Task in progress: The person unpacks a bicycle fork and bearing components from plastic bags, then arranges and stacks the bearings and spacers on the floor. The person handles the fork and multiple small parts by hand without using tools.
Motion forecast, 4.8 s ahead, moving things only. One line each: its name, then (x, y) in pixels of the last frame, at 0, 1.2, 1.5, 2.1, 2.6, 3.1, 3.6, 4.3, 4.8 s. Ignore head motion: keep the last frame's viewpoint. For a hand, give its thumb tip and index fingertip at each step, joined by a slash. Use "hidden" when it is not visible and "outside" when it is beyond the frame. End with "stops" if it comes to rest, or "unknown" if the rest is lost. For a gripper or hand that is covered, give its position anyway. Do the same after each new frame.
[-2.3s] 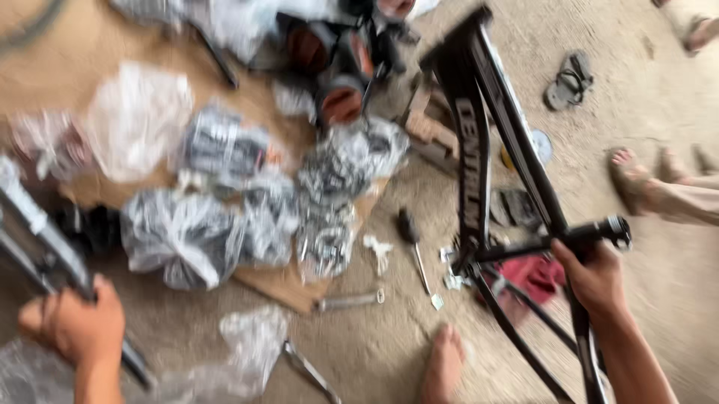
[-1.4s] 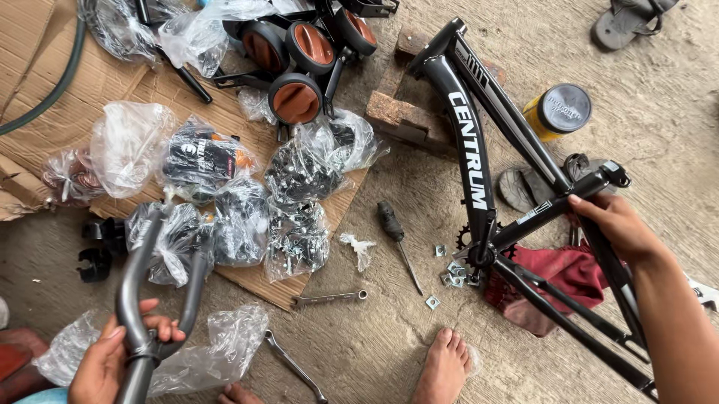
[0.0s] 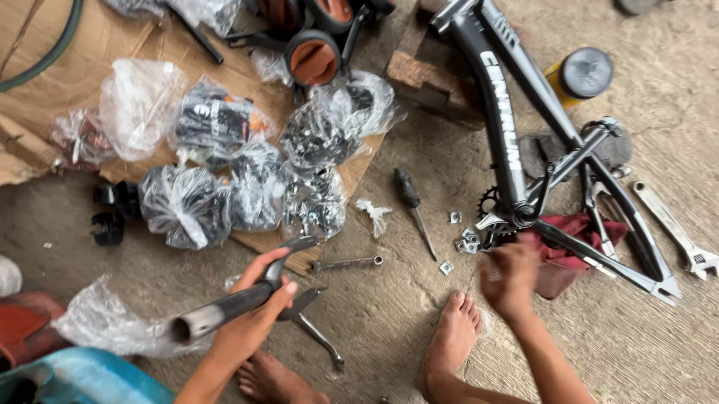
dark grey bicycle fork: (267, 294) (262, 300) (259, 298) (224, 285) (199, 318) (261, 329) (276, 279) (288, 249) (288, 249)
large knotted clear plastic bag of parts: (368, 103) (374, 126) (409, 157) (417, 257) (423, 262) (416, 272) (411, 273) (413, 273) (417, 262)
left hand: (293, 288)/(287, 254) (289, 291)/(291, 265) (287, 288)/(289, 263) (244, 279)/(234, 265) (207, 317)/(197, 312) (280, 331)/(268, 302) (280, 275)/(279, 272) (366, 277)/(372, 267) (406, 294)/(412, 243)
right hand: (484, 256)/(497, 248) (395, 119)/(401, 118) (438, 169)/(441, 171) (451, 263)/(452, 263) (463, 276)/(469, 254) (442, 289)/(456, 264) (437, 290)/(442, 286) (437, 295)/(441, 292) (447, 284)/(446, 286)

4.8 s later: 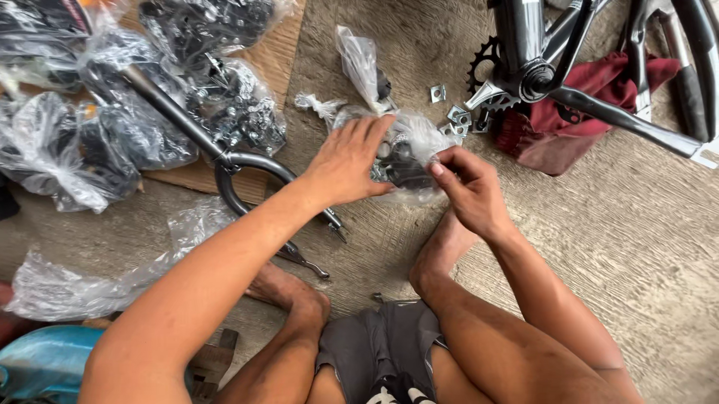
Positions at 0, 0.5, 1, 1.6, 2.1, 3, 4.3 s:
large knotted clear plastic bag of parts: (393, 146) (389, 146) (367, 112) (331, 55) stops
small clear bag of black bearing parts: (418, 163) (562, 124) (420, 180) (366, 187) (364, 183) (367, 186) (367, 163)
left hand: (386, 185)/(385, 120) (337, 147)/(382, 99) unknown
right hand: (434, 168)/(433, 169) (646, 151)/(631, 154) (456, 185)/(455, 181) (383, 213)/(380, 200) (375, 211)/(377, 197) (384, 207)/(389, 190) (391, 184)/(400, 175)

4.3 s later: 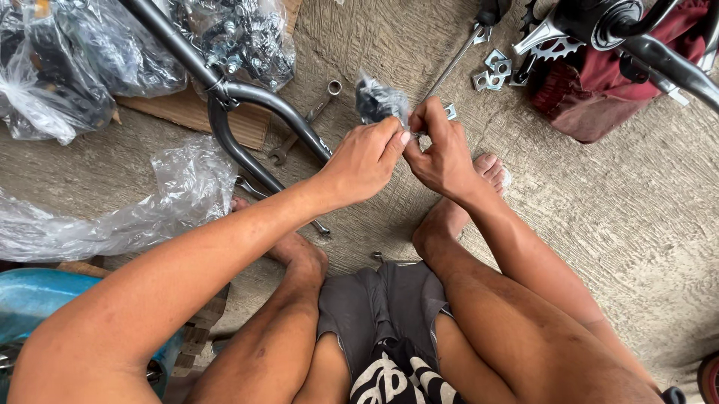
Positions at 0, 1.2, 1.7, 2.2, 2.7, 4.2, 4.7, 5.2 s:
dark grey bicycle fork: (221, 91) (221, 91) (221, 91) (221, 91) (221, 91) (311, 139) (312, 107) (277, 64)
small clear bag of black bearing parts: (382, 107) (390, 115) (359, 154) (409, 128) stops
left hand: (404, 132)/(392, 140) (395, 126)/(389, 119) (367, 96)/(356, 97) (356, 104)/(347, 101) (321, 114)/(319, 108) (338, 146)/(293, 120) (328, 122)/(306, 96) (273, 66)/(268, 55)
right hand: (406, 134)/(418, 124) (412, 145)/(406, 137) (411, 172)/(402, 171) (455, 165)/(452, 156) (465, 165)/(460, 154) (461, 151)/(465, 141) (454, 148)/(462, 141) (420, 158)/(417, 144)

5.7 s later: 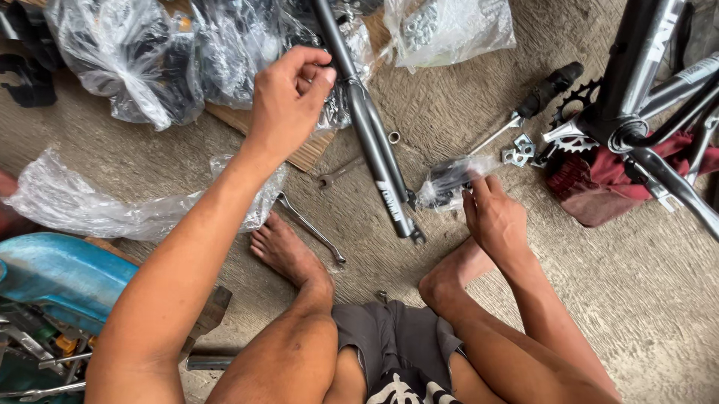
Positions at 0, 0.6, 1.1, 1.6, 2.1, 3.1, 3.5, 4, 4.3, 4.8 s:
dark grey bicycle fork: (354, 90) (342, 104) stops
small clear bag of black bearing parts: (455, 182) (452, 181) (455, 178) (449, 180) (447, 178) (446, 185) (446, 180) (438, 180) stops
left hand: (333, 74)/(330, 61) (379, 178)/(377, 172) (415, 186)/(420, 176) (403, 199)/(420, 188) (389, 200)/(398, 184) (402, 230)/(393, 211) (404, 223)/(413, 188) (391, 219)/(384, 200) (389, 216)/(384, 199) (389, 213)/(385, 195)
right hand: (464, 194)/(472, 172) (453, 196)/(470, 173) (458, 193)/(470, 170) (455, 192)/(468, 169) (459, 197)/(473, 177) (461, 205)/(467, 193) (440, 218)/(441, 210) (434, 193)/(448, 180) (424, 196)/(429, 168) (447, 204)/(447, 184)

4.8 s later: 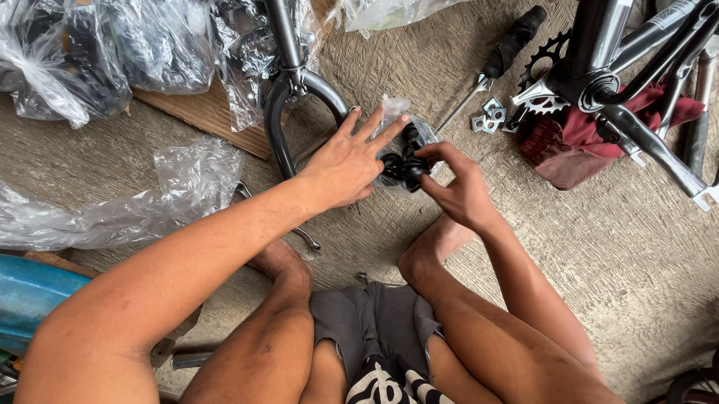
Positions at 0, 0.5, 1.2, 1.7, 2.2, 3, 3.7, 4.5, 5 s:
stack of black headset rings: (416, 172) (471, 180) (469, 175) (438, 184) (412, 175) (426, 180) (411, 183) (358, 190) (359, 194)
left hand: (361, 192)/(355, 173) (365, 196)/(366, 168) (367, 192)/(367, 164) (444, 219)/(432, 148) (400, 131)/(443, 144) (434, 200)/(445, 167) (430, 213)/(433, 173) (344, 214)/(370, 190) (358, 212)/(375, 197)
right hand: (419, 177)/(418, 156) (465, 181)/(459, 163) (477, 163)/(459, 155) (444, 184)/(434, 167) (421, 187)/(427, 161) (439, 180)/(447, 170) (430, 182)/(434, 165) (388, 184)/(393, 148) (415, 187)/(417, 169)

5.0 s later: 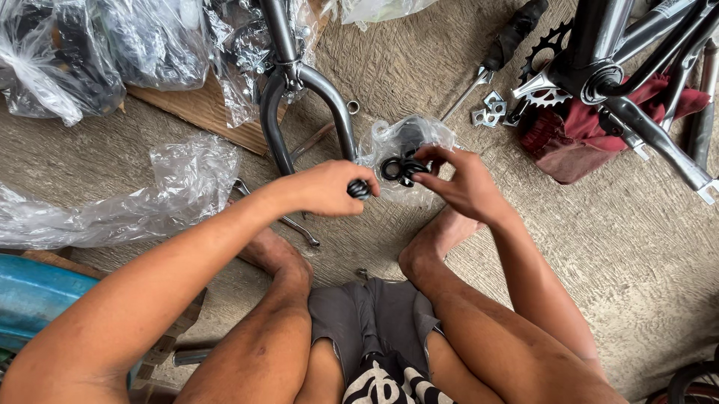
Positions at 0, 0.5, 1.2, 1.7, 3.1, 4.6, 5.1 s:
stack of black headset rings: (358, 189) (376, 169) (382, 162) (386, 172) hidden (385, 73) (385, 73)
black bearing cups: (413, 171) (425, 167) (407, 157) (412, 172) (433, 105) stops
left hand: (358, 207)/(375, 191) (402, 172)/(406, 165) (413, 182)/(419, 146) (414, 193)/(420, 172) (382, 82)/(391, 50) (346, 71)/(350, 38) (391, 72)/(401, 31)
right hand: (416, 181)/(418, 163) (432, 183)/(439, 165) (408, 192)/(421, 179) (401, 203)/(405, 154) (428, 122)/(442, 88) (421, 121)/(439, 84) (419, 123)/(437, 87)

